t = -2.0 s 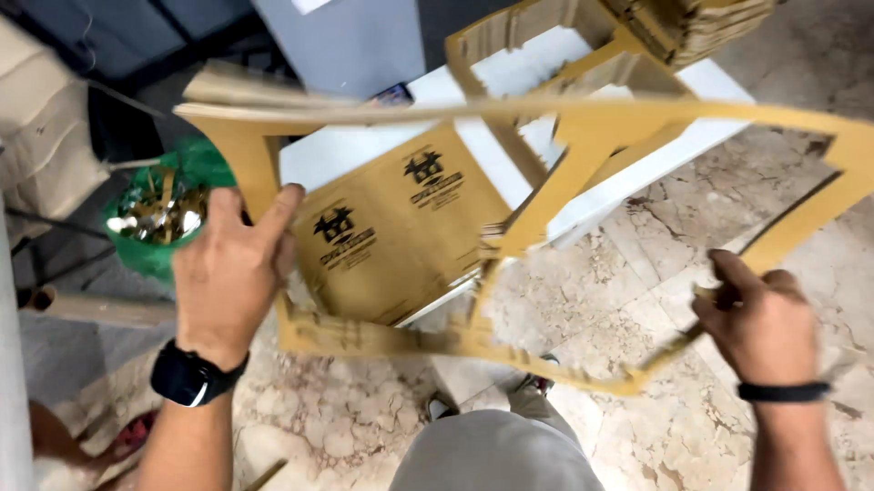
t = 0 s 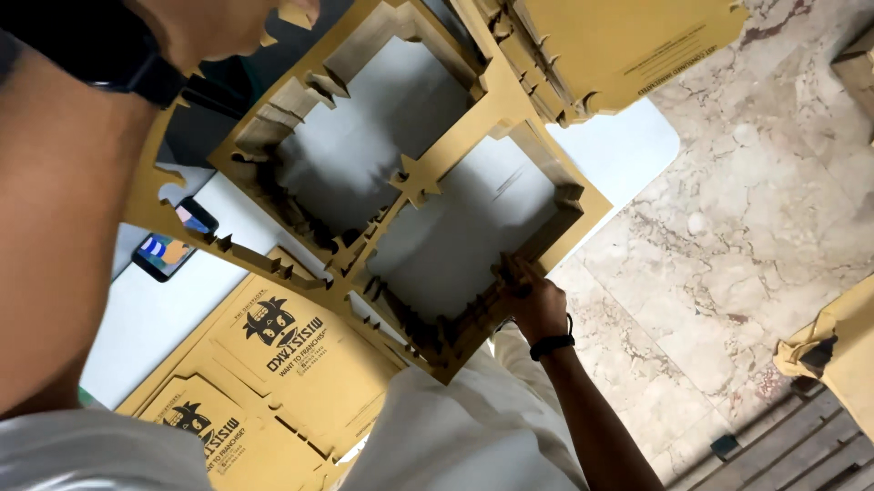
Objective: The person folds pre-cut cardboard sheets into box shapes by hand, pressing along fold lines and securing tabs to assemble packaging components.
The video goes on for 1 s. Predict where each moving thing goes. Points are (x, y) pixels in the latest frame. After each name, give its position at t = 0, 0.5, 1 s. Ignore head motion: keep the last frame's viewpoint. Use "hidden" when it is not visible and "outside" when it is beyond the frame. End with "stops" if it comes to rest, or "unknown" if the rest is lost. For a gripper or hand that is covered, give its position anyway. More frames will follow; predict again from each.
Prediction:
die-cut cardboard offcut frames: (407, 188) (419, 190) (426, 179)

